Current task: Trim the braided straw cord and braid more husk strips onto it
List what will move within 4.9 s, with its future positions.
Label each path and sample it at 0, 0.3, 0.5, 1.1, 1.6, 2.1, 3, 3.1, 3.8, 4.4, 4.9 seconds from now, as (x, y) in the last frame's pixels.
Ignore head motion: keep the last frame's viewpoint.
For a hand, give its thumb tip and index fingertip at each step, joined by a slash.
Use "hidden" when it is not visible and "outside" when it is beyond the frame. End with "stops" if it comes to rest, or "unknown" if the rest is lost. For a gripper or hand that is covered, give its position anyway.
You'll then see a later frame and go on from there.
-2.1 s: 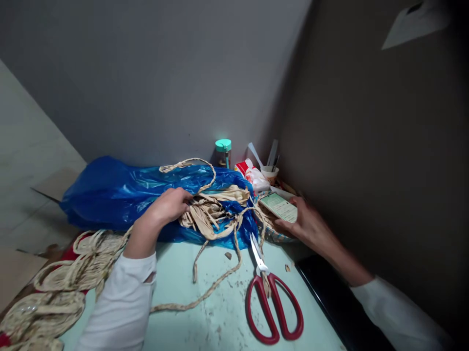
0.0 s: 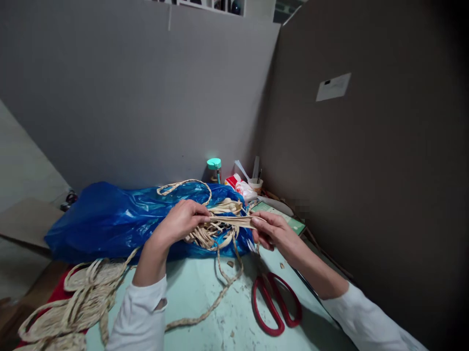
braided straw cord: (210, 198) (210, 198) (210, 198) (210, 198) (210, 198) (210, 198) (179, 184) (173, 184) (168, 180) (167, 181) (168, 186)
pale corn husk strip: (231, 221) (259, 230) (267, 238) (227, 229) (205, 223) hidden hidden hidden hidden hidden hidden
long corn husk strip: hidden hidden hidden hidden hidden hidden hidden hidden hidden (181, 237) (181, 252)
left hand: (208, 219)/(207, 227) (242, 234)/(244, 232) (267, 246)/(264, 242) (214, 234)/(221, 239) (203, 228)/(211, 227) (193, 217)/(200, 214) (182, 197)/(182, 197) (180, 194)/(179, 195) (182, 187)/(175, 187) (180, 187)/(175, 187) (178, 193)/(177, 190)
right hand: (251, 217)/(256, 231) (280, 224)/(288, 242) (278, 229)/(288, 246) (273, 238)/(274, 255) (232, 212)/(230, 211) (222, 222)/(219, 225) (204, 229)/(205, 231) (204, 228)/(204, 230) (204, 216)/(198, 213) (207, 236)/(199, 228) (196, 214)/(196, 213)

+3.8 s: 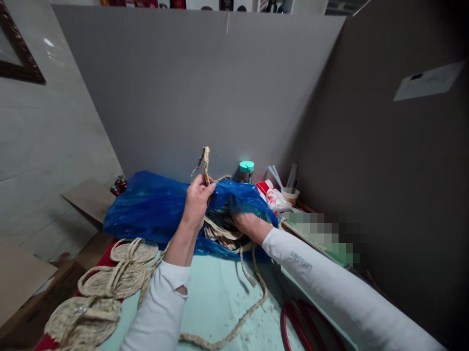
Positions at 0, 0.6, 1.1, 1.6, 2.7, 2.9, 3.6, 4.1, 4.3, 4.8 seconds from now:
braided straw cord: (206, 175) (205, 176) (203, 182) (212, 190) (213, 193) stops
long corn husk strip: hidden (214, 235) (214, 249) (214, 249) (214, 249) (221, 262) (230, 273) (227, 273) (227, 273) (217, 250)
left hand: (219, 184)/(212, 183) (217, 184)/(211, 183) (211, 190)/(210, 187) (209, 203)/(212, 193) (211, 205)/(215, 196) (211, 206)/(215, 196) (211, 206)/(214, 198) (211, 207)/(214, 200) stops
right hand: (232, 217)/(225, 214) (234, 239)/(226, 229) (224, 214)/(223, 213) (221, 232)/(220, 232) (241, 254)/(232, 230) (235, 241)/(223, 233) (244, 239)/(228, 226) unknown

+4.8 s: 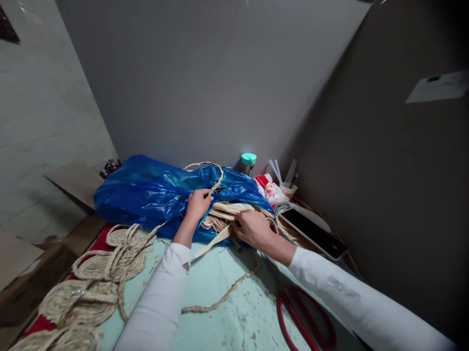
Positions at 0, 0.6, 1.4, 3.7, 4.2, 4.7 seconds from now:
long corn husk strip: (217, 239) (232, 216) (317, 267) (237, 259) hidden hidden
left hand: (212, 197)/(215, 192) (223, 195)/(221, 192) (318, 269)/(309, 268) (223, 264)/(235, 264) (232, 229)/(241, 229) (230, 225)/(231, 225)
right hand: (239, 222)/(241, 225) (256, 216)/(256, 222) (336, 257)/(322, 258) (241, 216)/(242, 207) (243, 210)/(241, 205) (248, 210)/(242, 208)

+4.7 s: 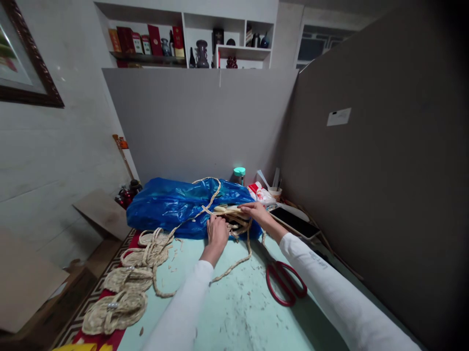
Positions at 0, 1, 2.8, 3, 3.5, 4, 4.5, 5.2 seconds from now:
small bunch of husk strips: hidden (228, 224) (216, 222) (216, 220) (223, 215) (232, 197) (229, 195) (207, 199)
left hand: (229, 223)/(230, 224) (230, 215)/(228, 215) (230, 216)/(229, 217) (231, 216)/(230, 216) (226, 206)/(228, 207) (242, 201)/(237, 201) (241, 203)/(237, 198) (215, 199)/(215, 199)
right hand: (240, 209)/(237, 209) (242, 214)/(238, 218) (261, 198)/(256, 202) (259, 198)/(255, 204) (253, 211)/(251, 211) unknown

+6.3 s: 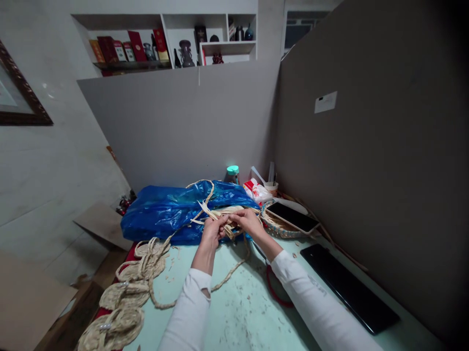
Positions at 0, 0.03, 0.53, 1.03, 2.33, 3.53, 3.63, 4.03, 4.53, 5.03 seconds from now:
small bunch of husk strips: (214, 217) (214, 217) (211, 219) (209, 220) (195, 223) (207, 228) stops
wide tapered corn husk strip: hidden hidden hidden (245, 202) (242, 218) (251, 275) (252, 275) (250, 267) stops
right hand: (230, 216)/(228, 223) (230, 216)/(228, 223) (232, 213)/(233, 220) (258, 194)/(255, 196) (247, 198)/(248, 201) (251, 266)/(253, 266) (253, 264)/(253, 264) (250, 271)/(249, 264) (251, 272)/(250, 263) (253, 275)/(250, 265)

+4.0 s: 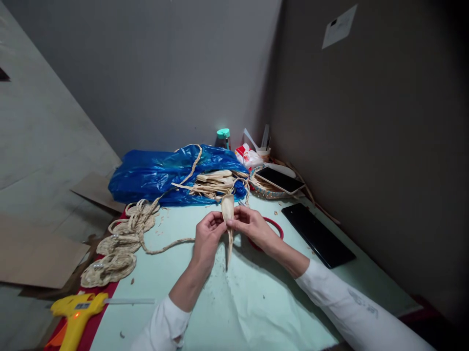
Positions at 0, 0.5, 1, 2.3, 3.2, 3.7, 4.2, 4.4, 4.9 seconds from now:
wide tapered corn husk strip: (229, 220) (230, 221) (232, 222) (225, 227) (215, 230) (210, 231) (191, 203) (189, 207) (188, 213)
left hand: (232, 222)/(228, 218) (232, 223)/(227, 215) (233, 223)/(227, 216) (221, 213)/(225, 215) (210, 208)/(208, 216) (204, 196)/(202, 205) (200, 169)/(197, 173) (198, 170)/(197, 174) (200, 177)/(199, 180)
right hand: (228, 223)/(229, 218) (230, 224)/(230, 218) (231, 227)/(230, 219) (226, 231)/(220, 233) (217, 233)/(219, 251) (216, 237)/(224, 252) (226, 183)/(222, 186) (222, 179)/(225, 183) (223, 172)/(225, 175)

